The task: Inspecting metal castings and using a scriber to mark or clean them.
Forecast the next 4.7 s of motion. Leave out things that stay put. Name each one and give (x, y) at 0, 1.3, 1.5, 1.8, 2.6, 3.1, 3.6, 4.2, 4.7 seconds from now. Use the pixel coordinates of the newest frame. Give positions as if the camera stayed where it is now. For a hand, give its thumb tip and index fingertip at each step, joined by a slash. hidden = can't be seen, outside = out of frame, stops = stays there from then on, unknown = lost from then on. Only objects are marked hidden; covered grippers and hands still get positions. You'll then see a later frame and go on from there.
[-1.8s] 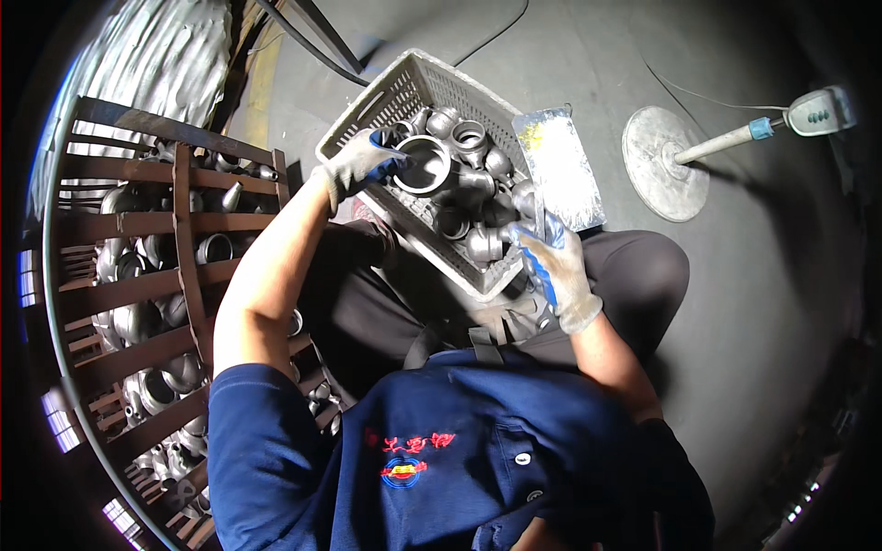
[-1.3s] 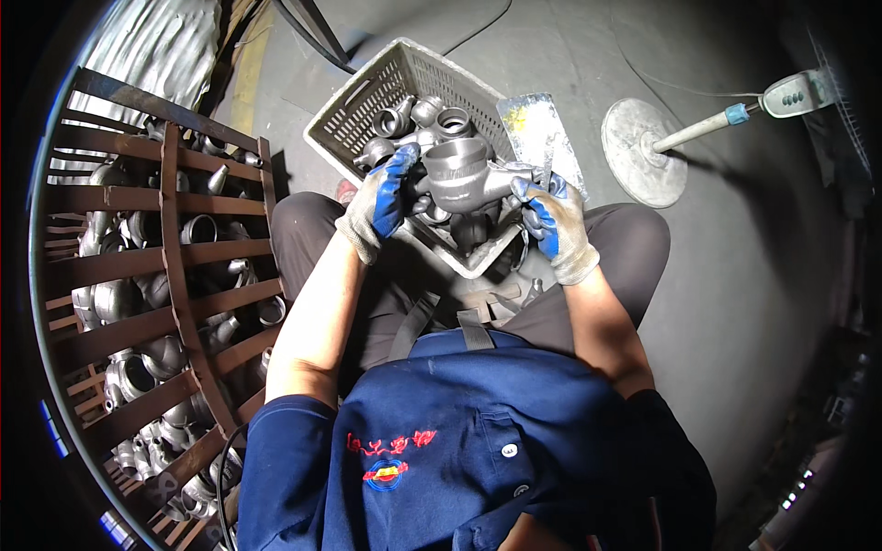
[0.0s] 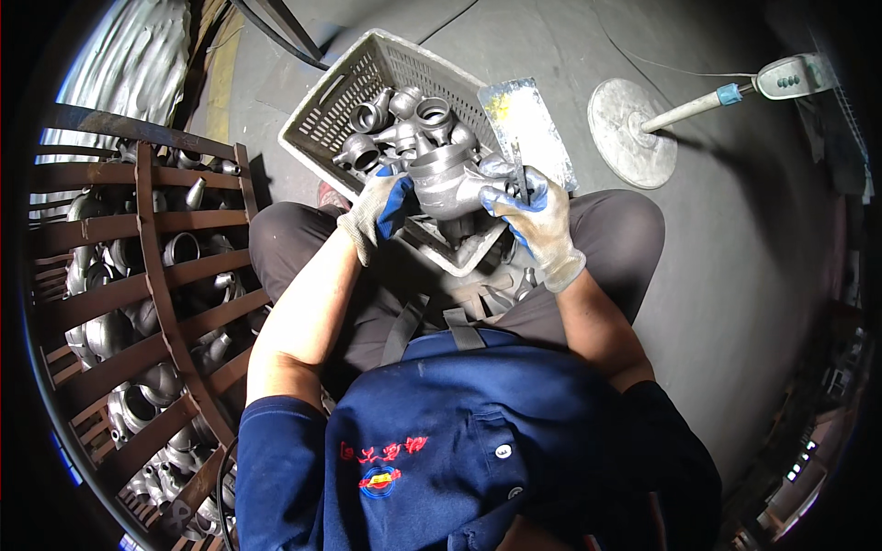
grey metal casting with spouts: (445, 183) (429, 207) (416, 202) (411, 202) (413, 203) (438, 233) (441, 258) (478, 249) (465, 224)
flat metal scriber: (520, 172) (503, 237) (466, 256) (460, 255) (458, 249) (531, 233) (502, 246) (568, 190) (568, 180)
left hand: (427, 172)/(440, 160) (417, 273)/(431, 253) (408, 287)/(427, 250) (424, 264)/(424, 229) (426, 254)/(427, 222) (429, 247)/(431, 241) (438, 245)/(437, 263) (469, 288)/(469, 242) (392, 234)/(412, 218)
right hand: (485, 199)/(491, 176) (505, 253)/(491, 205) (487, 284)/(471, 245) (478, 285)/(463, 254) (480, 278)/(473, 257) (505, 248)/(507, 205) (478, 268)/(469, 224) (520, 226)/(514, 198) (537, 196)/(522, 184)

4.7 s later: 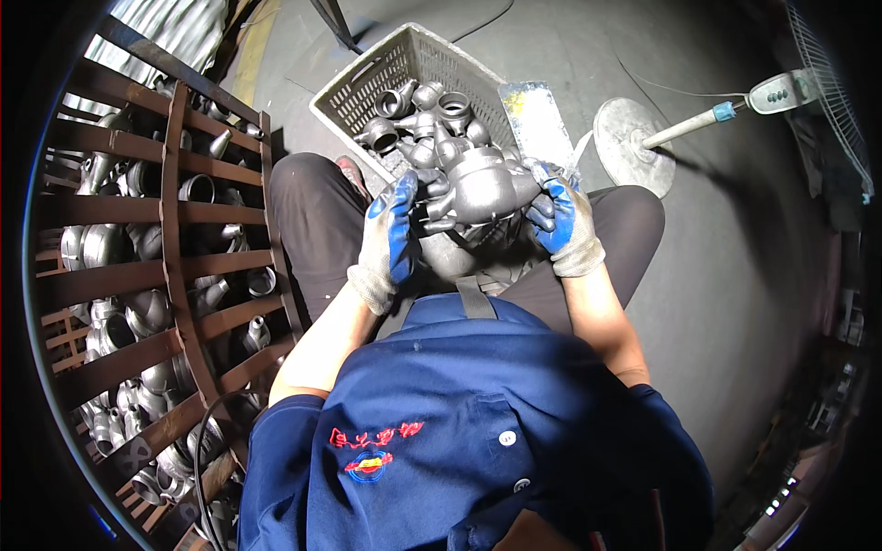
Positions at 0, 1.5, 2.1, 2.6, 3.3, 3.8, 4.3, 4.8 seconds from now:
grey metal casting with spouts: (481, 187) (450, 145) (441, 174) stops
flat metal scriber: (575, 160) (522, 186) (490, 178) (492, 183) (490, 189) (487, 196) (486, 199) (497, 193)
left hand: (415, 185)/(434, 177) (435, 203)/(439, 167) (398, 165)/(426, 146) (404, 172)/(432, 149) (428, 215)/(417, 164) (416, 217)/(416, 172) (413, 229)/(422, 181) (427, 225)/(415, 174)
right hand: (546, 171)/(534, 161) (509, 190)/(504, 195) (513, 208)/(502, 170) (527, 212)/(509, 183) (514, 223)/(501, 186) (512, 226)/(495, 197) (509, 226)/(494, 195) (521, 225)/(504, 188)

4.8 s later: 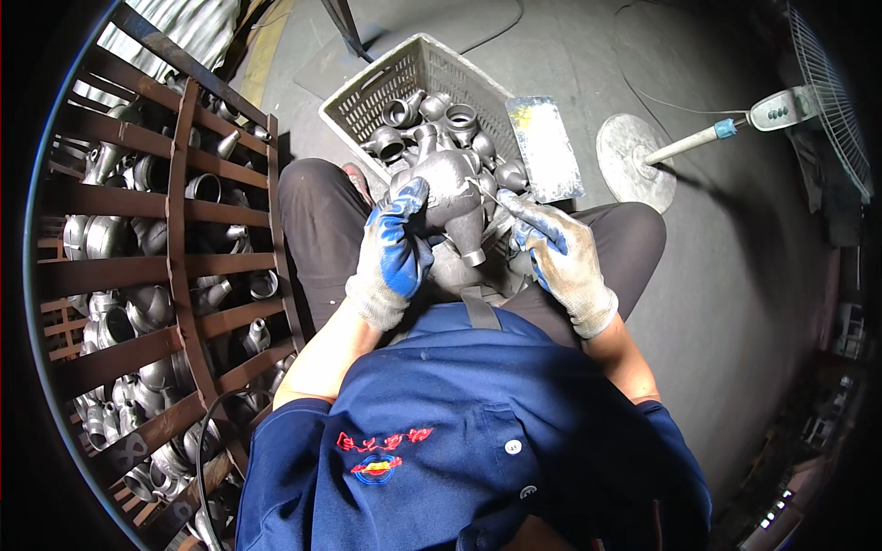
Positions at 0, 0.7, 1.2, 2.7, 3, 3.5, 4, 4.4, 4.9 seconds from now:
grey metal casting with spouts: (449, 190) (462, 192) (467, 203) (468, 216) (487, 233) (490, 223) (492, 234) (473, 215) (470, 213)
flat metal scriber: (504, 205) (513, 178) (521, 180) (553, 189) (536, 181) (549, 177) (542, 165) (518, 217) (509, 225)
left hand: (434, 235)/(425, 184) (426, 202)/(440, 187) (422, 206)/(432, 194) (422, 188)/(442, 177) (460, 188)/(480, 180) (493, 213)/(481, 177) (465, 189)/(485, 186) (433, 175)/(459, 166) (432, 181)/(455, 173)
right hand: (527, 237)/(511, 201) (485, 222)/(525, 150) (501, 219)/(496, 162) (525, 201)/(517, 180) (516, 186)/(503, 175) (521, 179)/(520, 175) (511, 186)/(500, 163) (535, 243)/(530, 206) (534, 255)/(522, 228)

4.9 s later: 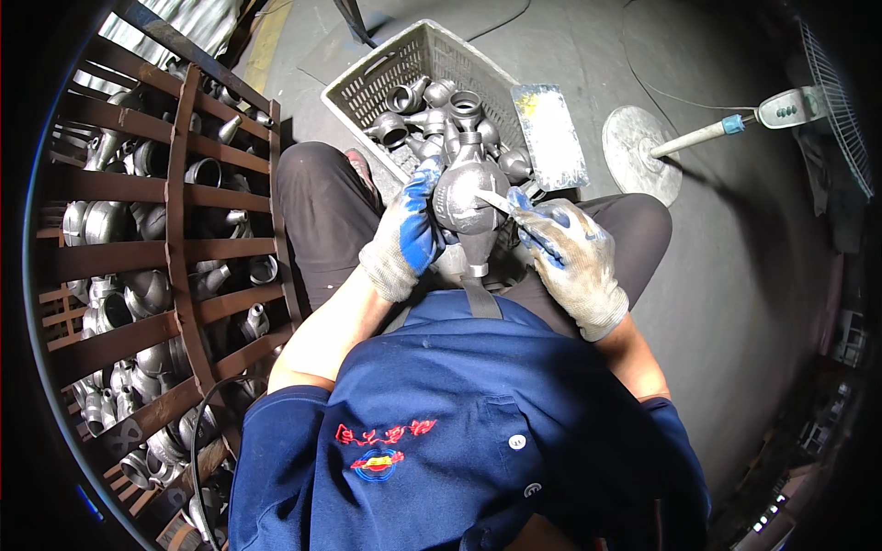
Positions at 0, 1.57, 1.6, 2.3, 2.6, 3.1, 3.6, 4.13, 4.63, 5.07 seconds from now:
grey metal casting with spouts: (471, 198) (483, 211) (482, 211) (491, 224) (495, 218) (503, 204) (507, 197) (478, 188) (468, 188) (419, 180)
flat metal scriber: (511, 211) (528, 172) (528, 172) (544, 152) (550, 146) (576, 140) (584, 147) (561, 157) (547, 174) (523, 162)
left hand: (433, 164)/(457, 158) (452, 200)/(462, 169) (450, 206)/(461, 172) (463, 176)/(483, 170) (480, 173)/(502, 172) (502, 232)/(481, 163) (475, 198)/(470, 174) (420, 175)/(431, 165) (424, 167)/(426, 162) (388, 153)/(387, 130)
right hand: (537, 242)/(524, 214) (501, 208)/(520, 146) (498, 206)/(514, 147) (514, 172)/(511, 139) (518, 161)/(517, 147) (538, 160)/(538, 154) (554, 158)/(550, 155) (537, 170)/(528, 171) (524, 177)/(517, 178) (523, 186)/(508, 185)

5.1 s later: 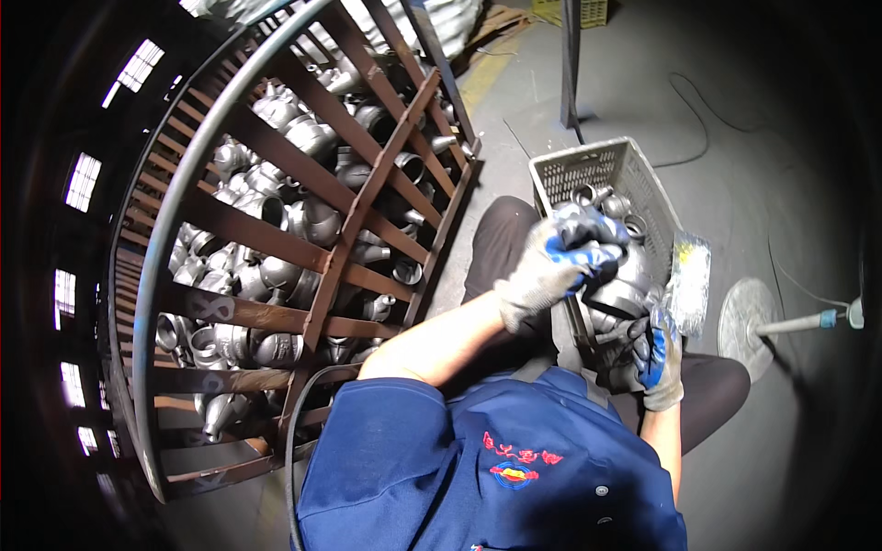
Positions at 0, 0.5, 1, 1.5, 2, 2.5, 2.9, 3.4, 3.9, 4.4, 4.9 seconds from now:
grey metal casting with spouts: hidden hidden hidden hidden hidden hidden (615, 291) (590, 259) (635, 276) (632, 299) (631, 313)
flat metal scriber: (667, 298) hidden hidden hidden hidden hidden hidden hidden (697, 281) (697, 310) (669, 301)
left hand: (607, 250)/(613, 234) (298, 48)/(303, 35) (471, 61)/(485, 49) (647, 291)/(649, 295) (636, 314)/(638, 318) (617, 265)/(614, 261) (618, 293)/(626, 282) (589, 273)/(597, 263) (625, 267)/(629, 266) (591, 298)/(605, 286) (599, 318)/(608, 303)
right hand: (658, 317)/(648, 311) (643, 332)/(651, 309) (692, 336)/(695, 323) (693, 333)/(694, 322) (685, 333)/(685, 327) (680, 322)/(675, 314) (681, 306)/(675, 296) (669, 294)/(666, 278) (674, 298)/(676, 280) (670, 316)/(678, 295) (643, 329)/(646, 308)

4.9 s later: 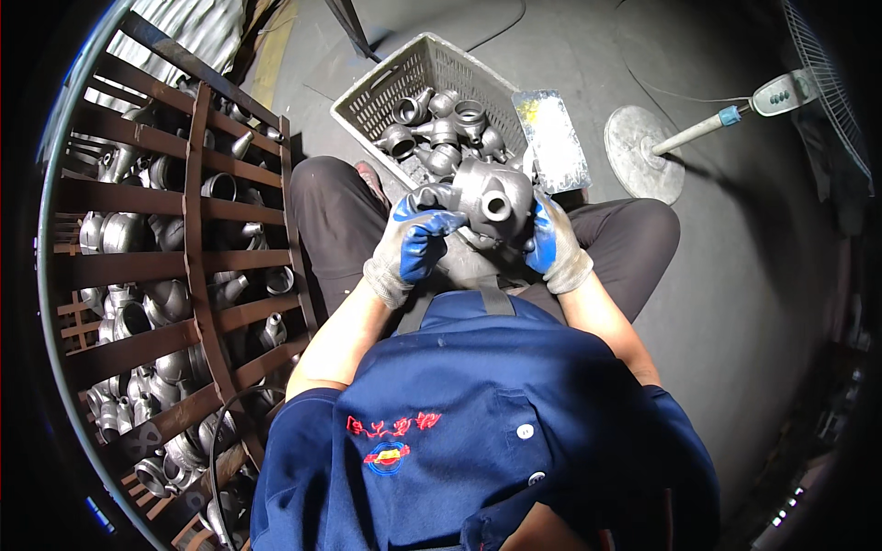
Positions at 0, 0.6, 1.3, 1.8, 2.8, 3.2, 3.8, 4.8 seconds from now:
grey metal casting with spouts: (492, 201) (495, 214) (460, 178) (455, 180) (458, 186) (465, 174) (462, 174) (477, 188)
flat metal scriber: (529, 168) (526, 179) (521, 194) (505, 202) (510, 211) (509, 198) (546, 163) hidden
left hand: (457, 226)/(458, 206) (471, 234)/(475, 211) (462, 203)/(464, 173) (462, 206)/(460, 178) (464, 212)/(466, 206) (468, 199)/(467, 178) (457, 203)/(461, 179) (474, 216)/(483, 195)
right hand: (516, 210)/(508, 188) (528, 184)/(519, 164) (548, 226)/(538, 190) (532, 236)/(518, 203) (546, 239)/(525, 208) (545, 218)/(529, 200) (523, 206)/(525, 153) (498, 213)/(507, 156)

